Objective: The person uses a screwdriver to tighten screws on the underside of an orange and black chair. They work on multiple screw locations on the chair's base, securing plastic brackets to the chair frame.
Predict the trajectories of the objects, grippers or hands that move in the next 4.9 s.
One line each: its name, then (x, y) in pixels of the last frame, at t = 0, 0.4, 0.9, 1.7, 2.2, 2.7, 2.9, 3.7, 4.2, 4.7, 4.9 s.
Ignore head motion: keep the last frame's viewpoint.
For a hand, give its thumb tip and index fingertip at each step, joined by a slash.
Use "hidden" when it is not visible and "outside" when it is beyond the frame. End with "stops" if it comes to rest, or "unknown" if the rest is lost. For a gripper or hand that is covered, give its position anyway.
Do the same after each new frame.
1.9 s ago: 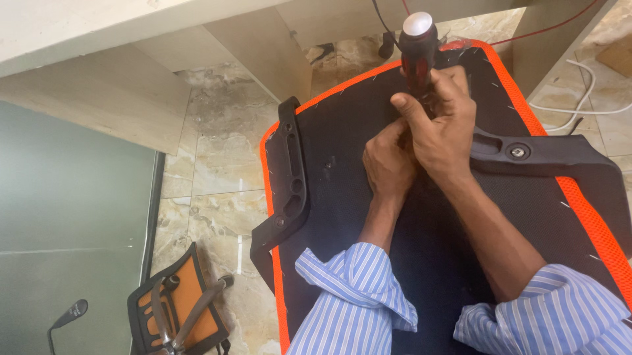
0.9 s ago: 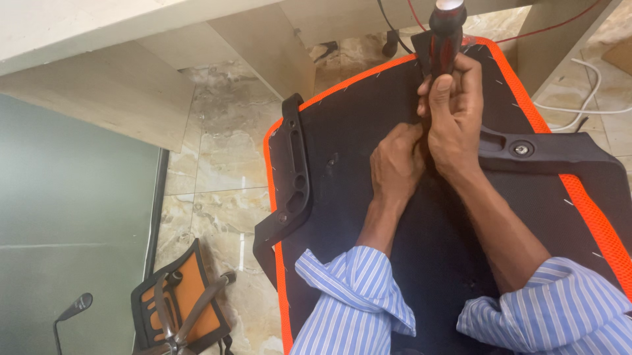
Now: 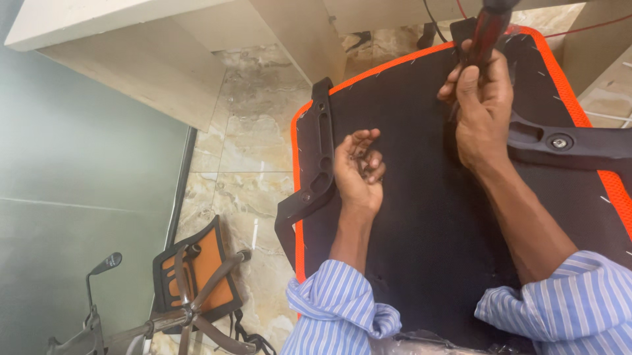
red and black screwdriver with silver cap: (477, 51) (418, 92) (380, 121) (369, 131) (320, 122) (327, 129) (323, 124) (333, 108) (334, 116) (352, 102) (359, 93)
left hand: (349, 141)/(364, 141) (345, 159)/(332, 143) (340, 161)/(330, 147) (339, 161)/(336, 146) (338, 143)/(339, 141) (359, 153)/(351, 160) (360, 153)/(349, 156) (351, 143)/(349, 142) (366, 143)/(357, 151) (366, 133)/(364, 130) (368, 133)/(371, 129)
right hand: (468, 67)/(464, 53) (400, 101)/(401, 89) (368, 135)/(368, 120) (351, 144)/(356, 131) (314, 139)/(329, 118) (305, 137)/(320, 89) (309, 131)/(310, 101) (304, 109)/(309, 81) (313, 124)/(333, 97) (344, 111)/(354, 81) (349, 101)/(356, 68)

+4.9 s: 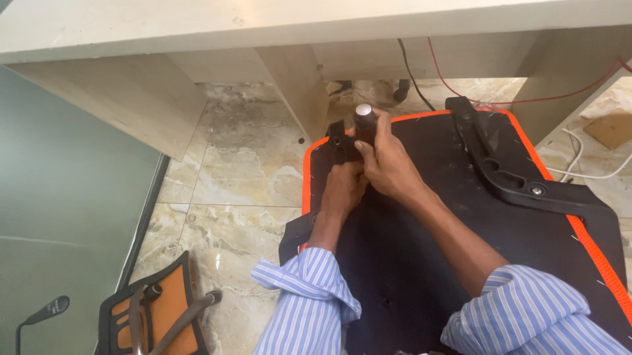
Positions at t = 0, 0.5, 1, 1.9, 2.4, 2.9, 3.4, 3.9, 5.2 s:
red and black screwdriver with silver cap: (364, 135) (353, 136) (356, 139) (365, 144) (362, 144) (351, 143) (352, 146) (364, 147) (357, 146)
left hand: (368, 172)/(370, 168) (366, 175)/(365, 169) (362, 177)/(362, 172) (367, 177)/(364, 173) (363, 177)/(363, 170) (361, 176)/(360, 171) (357, 174)/(354, 181) (362, 177)/(363, 171) (362, 177)/(358, 179)
right hand: (358, 142)/(366, 113) (346, 146)/(360, 117) (346, 147)/(361, 118) (353, 154)/(371, 135) (353, 152)/(364, 125) (348, 155)/(354, 121) (337, 161)/(358, 133) (347, 153)/(365, 127) (343, 156)/(357, 126)

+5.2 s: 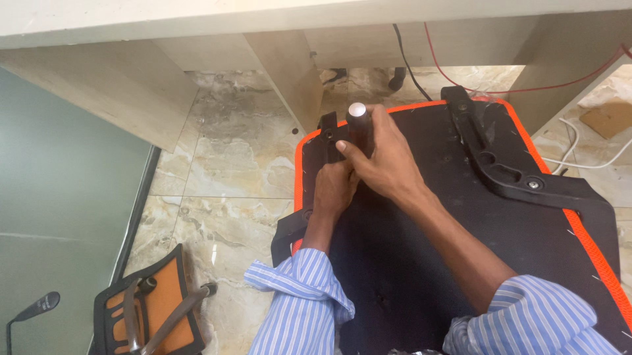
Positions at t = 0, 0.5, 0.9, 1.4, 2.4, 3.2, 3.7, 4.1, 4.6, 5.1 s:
red and black screwdriver with silver cap: (359, 134) (362, 140) (364, 141) (364, 135) (367, 127) (372, 137) (371, 139) (369, 131) stops
left hand: (363, 167)/(359, 169) (363, 167)/(358, 169) (364, 168)/(359, 169) (359, 163)/(356, 170) (359, 161)/(363, 154) stops
right hand: (345, 144)/(361, 113) (349, 149)/(362, 121) (342, 145)/(365, 120) (343, 142)/(368, 112) (351, 134)/(368, 109) (344, 145)/(369, 117) (344, 143)/(367, 113) (348, 141)/(369, 107) (358, 137)/(372, 112) (353, 139)/(367, 109)

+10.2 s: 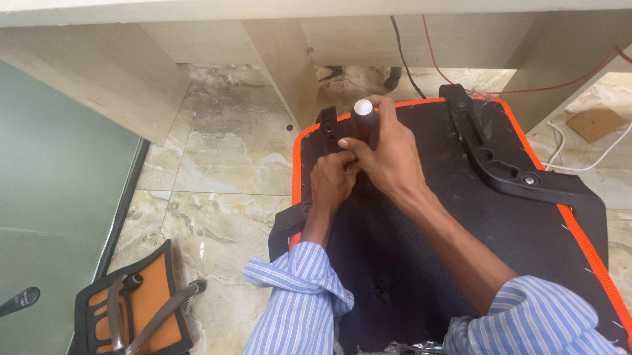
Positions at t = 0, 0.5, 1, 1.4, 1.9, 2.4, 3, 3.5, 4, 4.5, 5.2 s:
right hand: (343, 141)/(369, 106) (346, 142)/(371, 106) (351, 140)/(375, 107) (348, 137)/(370, 109) (346, 136)/(370, 107) (351, 133)/(373, 105) (354, 134)/(372, 103) (348, 133)/(372, 103) (348, 131)/(369, 100) (348, 133)/(373, 91) (345, 133)/(367, 99)

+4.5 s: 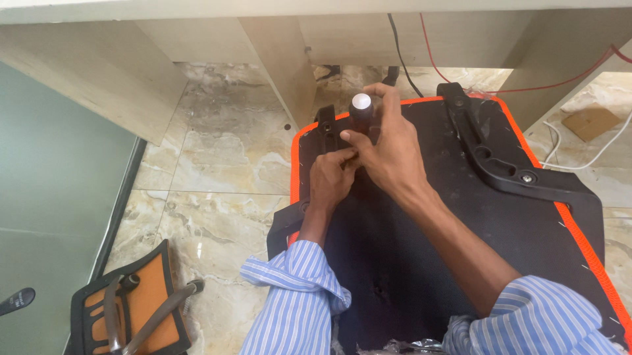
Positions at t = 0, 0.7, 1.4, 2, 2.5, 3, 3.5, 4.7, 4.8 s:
right hand: (345, 133)/(370, 90) (342, 132)/(365, 98) (343, 134)/(364, 102) (346, 130)/(370, 92) (345, 129)/(371, 87) (358, 124)/(378, 87) (358, 127)/(371, 90) (350, 132)/(363, 102) (352, 133)/(365, 102)

